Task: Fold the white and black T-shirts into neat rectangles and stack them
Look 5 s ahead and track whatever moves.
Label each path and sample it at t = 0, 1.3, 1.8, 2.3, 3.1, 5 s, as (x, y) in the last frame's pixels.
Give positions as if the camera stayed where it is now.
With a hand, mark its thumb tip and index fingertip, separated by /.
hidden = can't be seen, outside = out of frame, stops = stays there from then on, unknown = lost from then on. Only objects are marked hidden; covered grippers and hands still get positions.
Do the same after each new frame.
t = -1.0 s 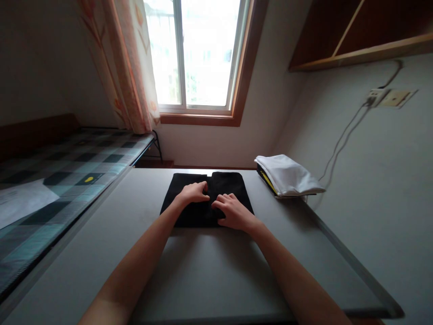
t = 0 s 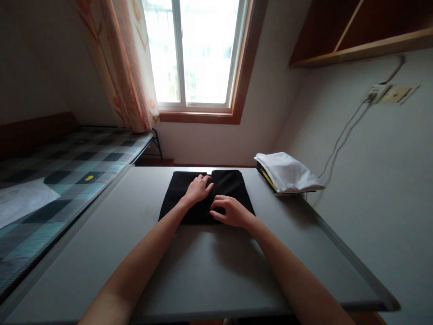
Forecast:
black T-shirt with pink lettering: (206, 199) (208, 198) (208, 199) (208, 198) (208, 198) (193, 196)
left hand: (212, 184)/(211, 180) (217, 176)/(218, 168) (218, 179)/(217, 174) (226, 192)/(224, 182) (212, 211)/(216, 197) (183, 171)/(187, 177)
right hand: (211, 212)/(212, 213) (229, 191)/(230, 182) (225, 196)/(227, 185) (229, 192)/(231, 184) (239, 186)/(243, 191) (211, 184)/(206, 176)

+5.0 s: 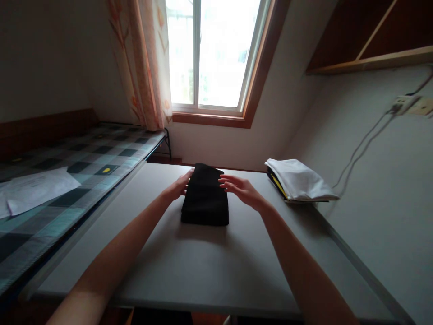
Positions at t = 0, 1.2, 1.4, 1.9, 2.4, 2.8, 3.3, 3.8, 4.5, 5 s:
black T-shirt with pink lettering: (205, 195) (205, 197) (216, 196) (219, 192) (225, 188) stops
left hand: (196, 170)/(198, 177) (194, 182)/(196, 179) (199, 183)/(195, 189) (202, 185)/(204, 181) (207, 198)/(208, 187) (205, 195)/(205, 194) (202, 193)/(210, 183) (203, 192)/(208, 183) (212, 202)/(218, 195) (212, 201)/(217, 196)
right hand: (225, 184)/(219, 176) (213, 210)/(228, 185) (232, 197)/(244, 181) (222, 203)/(222, 188) (244, 200)/(239, 190) (241, 202)/(239, 197) (231, 194)/(233, 186) (222, 198)/(227, 185) (247, 188)/(244, 186) unknown

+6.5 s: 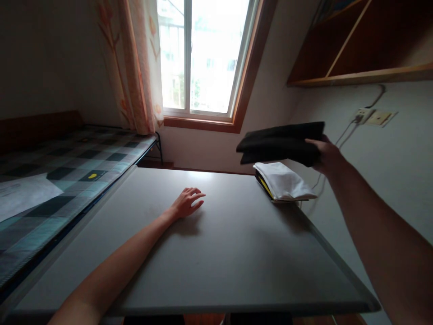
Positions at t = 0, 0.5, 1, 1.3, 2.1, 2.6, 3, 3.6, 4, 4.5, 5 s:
black T-shirt with pink lettering: (281, 144) (287, 175) (287, 176) (285, 175) (289, 176) (289, 176) (289, 176) (289, 176) (289, 176) (289, 176) (287, 172)
left hand: (203, 201)/(207, 197) (204, 202)/(207, 199) (203, 201)/(207, 197) (202, 200)/(206, 195) (200, 201)/(196, 189) (200, 201)/(196, 189) unknown
right hand: (301, 143)/(298, 135) (294, 185)/(305, 183) (294, 184)/(320, 185) (298, 187)/(308, 180) (226, 197)/(228, 189) stops

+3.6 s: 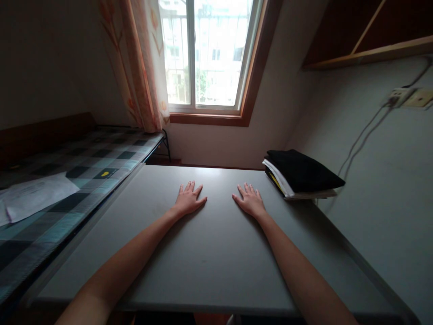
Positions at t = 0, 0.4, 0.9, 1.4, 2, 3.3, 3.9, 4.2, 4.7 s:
black T-shirt with pink lettering: (303, 171) (303, 171) (303, 171) (302, 167) (306, 149) (218, 201) (224, 201) (216, 192) (209, 197)

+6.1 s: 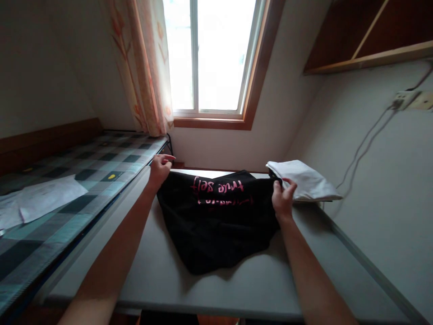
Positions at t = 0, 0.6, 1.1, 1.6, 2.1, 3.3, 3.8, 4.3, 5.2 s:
black T-shirt with pink lettering: (218, 217) (214, 219) (211, 232) (189, 181) (159, 183) (140, 190) stops
white T-shirt: (304, 180) (304, 180) (304, 180) (304, 180) (304, 180) (287, 179) (233, 197) (216, 205) (233, 204)
right hand: (276, 182)/(280, 179) (237, 199)/(235, 196) (226, 211)/(228, 197) (251, 190)/(254, 180) (273, 187)/(270, 185) (280, 186)/(280, 187) (225, 210)/(225, 215) (230, 208)/(234, 216) (278, 186)/(276, 187)

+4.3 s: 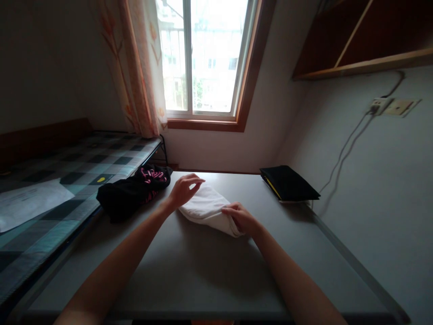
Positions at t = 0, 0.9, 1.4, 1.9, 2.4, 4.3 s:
white T-shirt: (208, 208) (226, 206) (225, 211) (210, 200) (212, 201) (213, 209)
left hand: (201, 183)/(206, 184) (203, 201)/(206, 192) (190, 200)/(193, 198) (164, 168)/(166, 166) (200, 192)/(201, 192) (161, 158)/(164, 162)
right hand: (223, 209)/(227, 218) (269, 187)/(267, 188) (239, 203)/(242, 193) (258, 191)/(259, 186) (237, 198)/(233, 198) (271, 185)/(269, 184)

